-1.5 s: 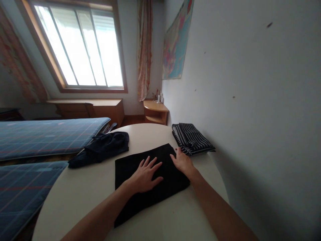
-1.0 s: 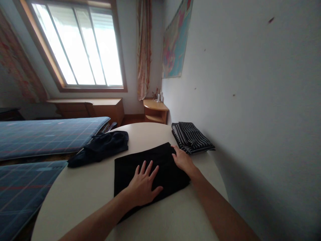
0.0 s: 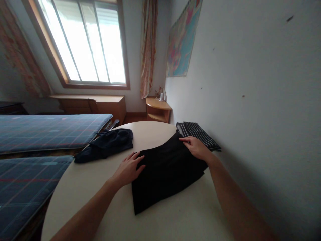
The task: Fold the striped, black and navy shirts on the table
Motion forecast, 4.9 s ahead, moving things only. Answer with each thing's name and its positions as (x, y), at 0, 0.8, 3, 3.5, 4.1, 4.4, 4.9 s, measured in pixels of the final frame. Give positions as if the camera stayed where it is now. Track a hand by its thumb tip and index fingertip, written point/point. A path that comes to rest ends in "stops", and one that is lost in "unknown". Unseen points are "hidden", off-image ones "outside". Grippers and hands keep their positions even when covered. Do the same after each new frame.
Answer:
black shirt: (165, 170) (153, 178) (165, 171) (166, 165) (168, 166) (169, 165) (173, 159)
left hand: (144, 166)/(145, 157) (135, 151)/(135, 153) (161, 156)/(160, 148) (161, 165)/(161, 153) (165, 175)/(164, 159) (165, 174)/(164, 158) (158, 160)/(155, 150)
right hand: (184, 142)/(178, 139) (135, 172)/(133, 170) (168, 157)/(173, 149) (166, 160)/(165, 152) (171, 154)/(172, 148) (173, 152)/(173, 147) (175, 150)/(172, 142)

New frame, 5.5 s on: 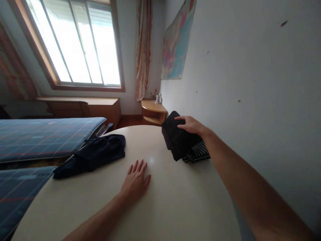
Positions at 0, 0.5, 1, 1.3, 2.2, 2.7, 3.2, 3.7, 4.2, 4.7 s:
black shirt: (179, 135) (195, 139) (193, 139) (195, 139) stops
navy collared shirt: (94, 155) (94, 155) (94, 155) (94, 155) (113, 154) (130, 159) (137, 165) (141, 175) (142, 185) (139, 188)
left hand: (148, 175)/(146, 163) (148, 176)/(146, 163) (148, 175)/(146, 163) (148, 176)/(146, 163) (138, 170)/(140, 165) (137, 186)/(138, 161) (133, 160)/(131, 158) (134, 175)/(132, 169) (130, 167)/(124, 154) (120, 158)/(116, 148)
right hand: (178, 126)/(174, 119) (195, 134)/(193, 131) (185, 134)/(187, 131) (185, 133)/(186, 130) (155, 179)/(151, 161) (158, 173)/(158, 173) (166, 167)/(161, 158) (164, 162)/(163, 164) (163, 170)/(161, 155) (172, 157)/(168, 152)

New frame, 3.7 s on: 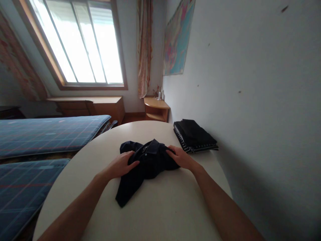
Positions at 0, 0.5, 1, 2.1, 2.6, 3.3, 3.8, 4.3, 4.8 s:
navy collared shirt: (145, 163) (146, 172) (144, 174) (145, 155) (144, 155) (144, 155) (143, 150) (142, 150) (144, 150)
left hand: (139, 162)/(136, 158) (135, 156)/(129, 145) (126, 148)/(122, 140) (124, 148)/(121, 143) (114, 147)/(115, 145) (115, 152)/(115, 150) (104, 144)/(103, 141) (127, 161)/(129, 152) (126, 147)/(127, 147)
right hand: (166, 151)/(165, 154) (165, 158)/(163, 145) (173, 148)/(170, 143) (172, 145)/(170, 142) (171, 149)/(167, 147) (167, 169)/(165, 166) (178, 144)/(173, 140) (163, 170)/(161, 158) (169, 145)/(167, 145)

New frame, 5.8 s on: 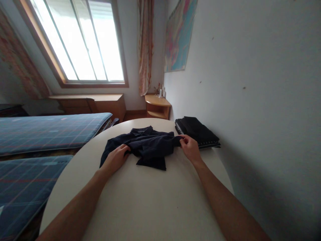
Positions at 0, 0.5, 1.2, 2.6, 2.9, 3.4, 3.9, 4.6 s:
navy collared shirt: (145, 146) (148, 146) (143, 149) (145, 133) (146, 132) (145, 133) (145, 133) (150, 150)
left hand: (128, 153)/(130, 152) (122, 142)/(122, 142) (118, 139)/(118, 139) (138, 139)/(136, 131) (139, 137)/(135, 129) (129, 148)/(128, 138) (128, 148)/(130, 144) (118, 144)/(119, 144)
right hand: (180, 139)/(177, 137) (179, 138)/(181, 128) (178, 140)/(177, 132) (154, 139)/(154, 136) (155, 137)/(158, 131) (168, 140)/(172, 133) (175, 147)/(170, 141) (177, 143)/(174, 141)

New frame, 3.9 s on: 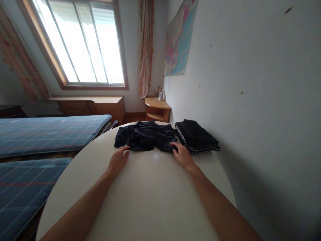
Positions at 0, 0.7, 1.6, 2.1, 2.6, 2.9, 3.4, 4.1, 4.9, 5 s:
navy collared shirt: (145, 136) (150, 153) (151, 150) (151, 150) (150, 151) (151, 151) (150, 153) (147, 164) (149, 175) (149, 175)
left hand: (128, 151)/(130, 147) (118, 147)/(119, 147) (146, 180)/(147, 181) (144, 181)/(145, 181) (139, 175)/(136, 172) (126, 161)/(121, 163) (129, 166)/(126, 166) (131, 163)/(130, 157) (125, 160)/(121, 151) (125, 161)/(122, 153)
right hand: (175, 150)/(170, 144) (177, 146)/(175, 144) (154, 171)/(153, 171) (153, 185)/(152, 181) (158, 177)/(154, 178) (157, 184)/(154, 183) (156, 183)/(153, 183) (146, 209)/(143, 204) (141, 207)/(141, 199) (142, 197)/(135, 179)

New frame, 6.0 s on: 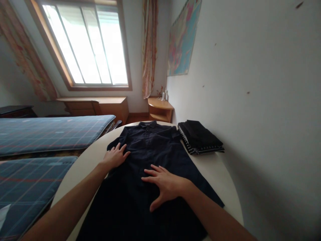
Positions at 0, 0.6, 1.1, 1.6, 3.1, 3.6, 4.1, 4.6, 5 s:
navy collared shirt: (150, 176) (142, 175) (143, 176) (143, 176) (140, 178) (143, 172) (139, 167) (141, 169) (142, 171)
left hand: (128, 152)/(126, 145) (130, 152)/(131, 144) (136, 167)/(136, 154) (131, 149)/(130, 141) (133, 151)/(128, 147) (140, 143)/(137, 137) (136, 140)/(132, 135) (136, 140)/(134, 135) (144, 144)/(141, 137)
right hand: (152, 216)/(140, 179) (151, 188)/(150, 160) (156, 220)/(154, 174) (157, 169)/(155, 156) (158, 191)/(156, 167) (176, 138)/(175, 134) (172, 120)/(169, 120) (152, 145)/(155, 137) (153, 146)/(160, 136)

